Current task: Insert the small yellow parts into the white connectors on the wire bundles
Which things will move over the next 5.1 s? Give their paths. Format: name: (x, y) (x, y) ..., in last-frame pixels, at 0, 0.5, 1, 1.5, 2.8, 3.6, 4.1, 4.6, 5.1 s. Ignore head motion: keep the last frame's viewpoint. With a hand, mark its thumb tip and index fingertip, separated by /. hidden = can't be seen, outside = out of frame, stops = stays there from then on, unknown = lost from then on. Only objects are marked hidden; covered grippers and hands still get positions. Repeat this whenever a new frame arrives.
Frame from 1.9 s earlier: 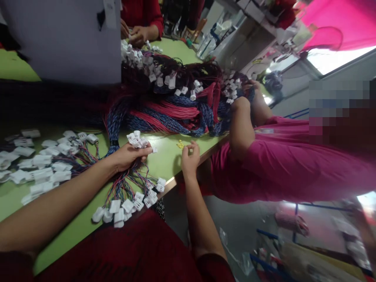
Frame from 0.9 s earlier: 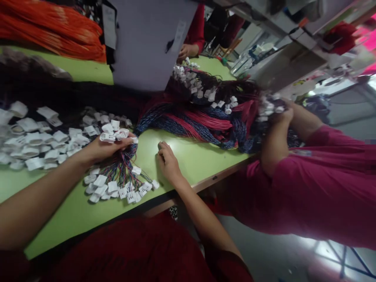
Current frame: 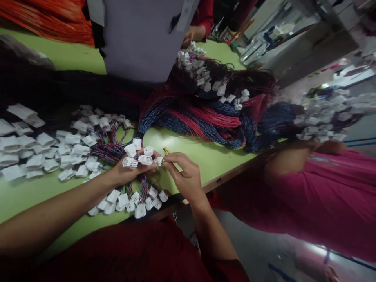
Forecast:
right hand: (166, 163)/(163, 163) (164, 164)/(158, 162) (161, 167)/(154, 159) (164, 169)/(163, 160) (171, 166)/(172, 167) (164, 164)/(165, 168) stops

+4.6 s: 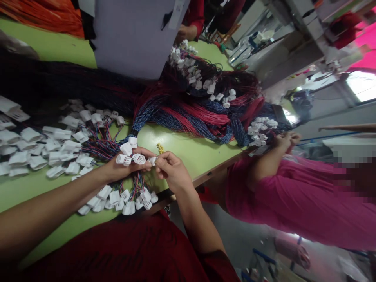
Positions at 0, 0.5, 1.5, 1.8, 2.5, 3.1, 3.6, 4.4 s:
bunch of wired white connectors: (130, 154) (130, 153) (130, 152) (130, 153) (126, 145) (125, 141) (133, 148) (134, 149)
white wired connector: (153, 161) (153, 160) (154, 159) (154, 160) (165, 168) (138, 196) (134, 200) hidden
left hand: (153, 164)/(155, 158) (151, 164)/(154, 157) (151, 163)/(154, 157) (152, 164)/(154, 157) (148, 149)/(148, 148) (145, 153)/(145, 147) (151, 159)/(150, 154) (151, 162)/(153, 154)
right hand: (157, 158)/(160, 161) (157, 157)/(160, 160) (156, 160)/(158, 159) (155, 160)/(158, 160) (166, 169)/(166, 167) (140, 203)/(137, 199) (141, 201)/(135, 199) (160, 156)/(160, 157)

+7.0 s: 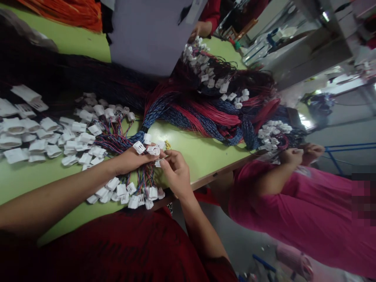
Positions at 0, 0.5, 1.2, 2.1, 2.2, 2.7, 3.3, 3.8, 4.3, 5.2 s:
white wired connector: (159, 163) (155, 178) hidden hidden hidden hidden hidden hidden hidden hidden
white wired connector: hidden hidden (161, 155) (161, 156) (162, 156) (161, 155) (161, 156) (163, 157) (161, 185) hidden
left hand: (160, 155)/(162, 155) (162, 157)/(167, 163) (162, 159)/(162, 157) (161, 163)/(160, 156) (162, 162)/(160, 155) (162, 160)/(160, 155) (162, 161)/(160, 155) (163, 161)/(160, 156) (159, 145)/(162, 146) (156, 161)/(163, 160)
right hand: (164, 160)/(167, 154) (173, 166)/(170, 156) (180, 159)/(177, 159) (167, 158)/(169, 163) (166, 158)/(167, 162) (165, 155)/(168, 156) (165, 159)/(168, 157) (166, 159)/(168, 158) (159, 186)/(160, 183) (163, 157)/(161, 147)

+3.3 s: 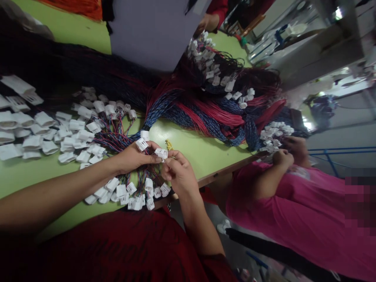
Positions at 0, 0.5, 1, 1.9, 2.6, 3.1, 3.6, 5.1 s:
white wired connector: (162, 155) (164, 156) (161, 185) hidden hidden hidden hidden hidden
white wired connector: hidden hidden (163, 150) (161, 150) (161, 164) (163, 153) stops
left hand: (163, 160)/(161, 154) (164, 161)/(161, 155) (160, 145)/(163, 145) (156, 161)/(164, 160) (165, 158)/(165, 160) (163, 155)/(164, 151) (161, 158)/(166, 151) (162, 159)/(166, 152)
right hand: (166, 159)/(169, 157) (167, 159)/(169, 158) (159, 187)/(160, 183) (164, 156)/(163, 147) (163, 170)/(158, 163) (177, 153)/(176, 150) (176, 158)/(177, 157) (169, 154)/(172, 155)

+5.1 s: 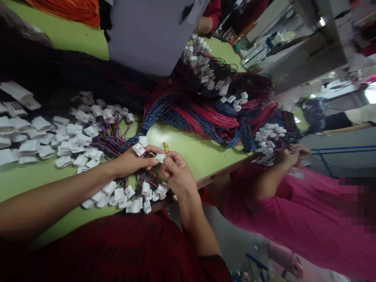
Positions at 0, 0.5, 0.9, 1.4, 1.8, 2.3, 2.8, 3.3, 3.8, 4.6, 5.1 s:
bunch of wired white connectors: (140, 146) (141, 146) (140, 146) (145, 151) (141, 148) (150, 148) (146, 143) (143, 140) (144, 141) (145, 145) (144, 145)
white wired connector: (160, 158) (161, 158) (161, 158) (164, 163) (157, 198) hidden hidden hidden hidden hidden hidden
left hand: (159, 161)/(163, 155) (159, 161)/(164, 155) (159, 162)/(164, 155) (162, 166)/(167, 159) (158, 161)/(159, 154) (160, 174)/(162, 164) (163, 163)/(162, 160) (159, 158)/(161, 155) (161, 161)/(161, 155) (161, 163)/(165, 159) (161, 162)/(165, 157)
right hand: (166, 157)/(168, 158) (166, 159)/(167, 160) (165, 160)/(167, 160) (167, 157)/(167, 158) (157, 185)/(156, 188) (160, 166)/(163, 155) (174, 157)/(170, 154) (176, 160)/(172, 158) (175, 159)/(172, 158) (169, 163)/(169, 163) (168, 164)/(163, 165)

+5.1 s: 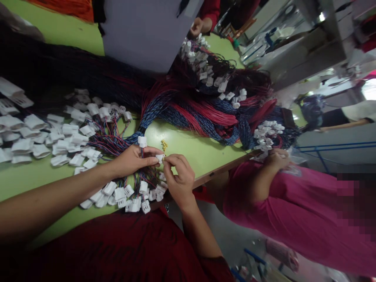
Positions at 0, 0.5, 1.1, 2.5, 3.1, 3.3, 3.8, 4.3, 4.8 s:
bunch of wired white connectors: (142, 143) (142, 141) (144, 142) (158, 152) (159, 153) (159, 153) (159, 159) stops
white wired connector: (160, 159) (159, 158) (159, 159) (163, 182) stops
left hand: (160, 160)/(163, 155) (160, 159)/(162, 155) (160, 160)/(162, 158) (158, 153)/(157, 161) (158, 153)/(158, 162) (158, 154)/(158, 161) (161, 161)/(160, 167) stops
right hand: (167, 161)/(162, 163) (168, 166)/(161, 158) (164, 166)/(160, 168) (172, 158)/(170, 157) (169, 157)/(164, 158) (168, 158)/(164, 159) (166, 160)/(168, 162) (167, 164)/(161, 160) (167, 166)/(161, 160)

